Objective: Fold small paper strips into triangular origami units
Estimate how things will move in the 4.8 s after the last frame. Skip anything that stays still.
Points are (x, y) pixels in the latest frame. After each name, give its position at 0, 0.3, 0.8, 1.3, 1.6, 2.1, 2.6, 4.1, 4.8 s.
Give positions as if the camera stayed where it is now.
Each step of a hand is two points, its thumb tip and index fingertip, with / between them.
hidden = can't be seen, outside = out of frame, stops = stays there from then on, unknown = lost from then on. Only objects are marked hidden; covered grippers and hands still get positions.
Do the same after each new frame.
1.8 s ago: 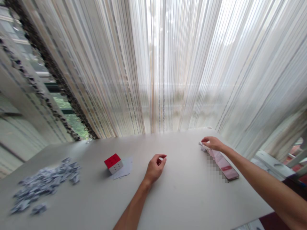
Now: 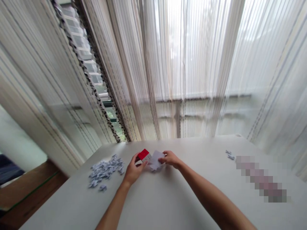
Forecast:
red-topped puzzle cube: (143, 157) (151, 159) (153, 160) (147, 163) (144, 162) (140, 163) (148, 163) (150, 161) (150, 161)
small white paper slip: (158, 158) (166, 158) (175, 158) (179, 164) (171, 162) (157, 161) (179, 159) (193, 161) (194, 162)
stack of white paper slips: (155, 164) (164, 163) (174, 165) (179, 171) (171, 169) (154, 169) (159, 165) stops
left hand: (146, 161)/(141, 153) (152, 164)/(147, 155) (154, 166)/(149, 154) (150, 165)/(142, 156) (148, 163)/(139, 157) (146, 164)/(136, 159) (153, 167)/(143, 157) (193, 168)/(192, 164) (194, 165)/(191, 161)
right hand: (159, 161)/(161, 159) (168, 159)/(168, 158) (178, 159)/(178, 159) (183, 165)/(182, 163) (175, 163)/(174, 161) (162, 160)/(161, 163) (184, 156)/(181, 159) (201, 166)/(196, 159) (201, 165)/(199, 160)

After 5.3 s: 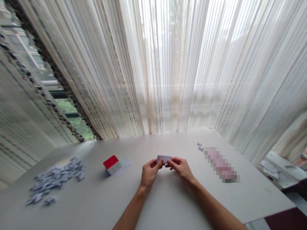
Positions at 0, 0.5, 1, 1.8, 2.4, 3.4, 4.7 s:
small white paper slip: (164, 160) (165, 159) (165, 158) (165, 168) (165, 168) (166, 171) (165, 168)
left hand: (163, 161)/(163, 159) (163, 161)/(164, 159) (164, 161)/(166, 160) (164, 162)/(166, 164) (164, 163)/(165, 164) (164, 162)/(166, 165) (164, 162)/(168, 163)
right hand: (169, 161)/(167, 161) (171, 159)/(167, 162) (171, 160)/(169, 164) (169, 163)/(167, 166) (168, 163)/(166, 164) (168, 164)/(167, 165) (168, 167)/(164, 164)

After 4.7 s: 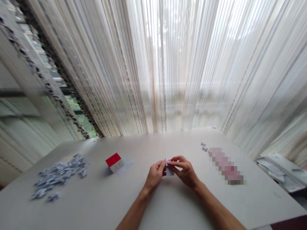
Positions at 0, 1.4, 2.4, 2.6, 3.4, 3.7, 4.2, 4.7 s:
small white paper slip: (168, 168) (172, 169) (174, 171) (173, 170) (169, 167) (169, 167) (172, 166) (172, 168)
left hand: (168, 162)/(171, 163) (174, 169)/(176, 166) (174, 169)/(176, 167) (174, 169)/(176, 167) (168, 163)/(169, 161) (168, 162)/(169, 161) (170, 166)/(170, 161) (170, 166)/(171, 165)
right hand: (172, 167)/(168, 164) (174, 162)/(171, 161) (174, 162)/(172, 163) (174, 161)/(171, 162) (172, 164)/(170, 167) stops

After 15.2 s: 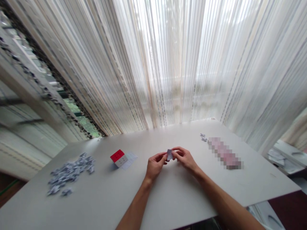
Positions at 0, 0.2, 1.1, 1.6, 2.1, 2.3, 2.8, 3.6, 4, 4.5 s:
left hand: (168, 156)/(168, 153) (169, 158)/(169, 155) (171, 160)/(172, 156) (171, 157)/(175, 158) (171, 157)/(174, 158) (172, 157)/(174, 158) (172, 159)/(174, 159) (171, 157)/(173, 158) (169, 155)/(170, 156) (169, 157)/(169, 155)
right hand: (173, 154)/(171, 153) (175, 155)/(172, 153) (174, 153)/(173, 154) (174, 154)/(171, 154) (175, 153)/(170, 153) (174, 153)/(171, 154) (174, 154)/(171, 154) (173, 153)/(170, 155) (172, 154)/(170, 153) (171, 158)/(170, 159)

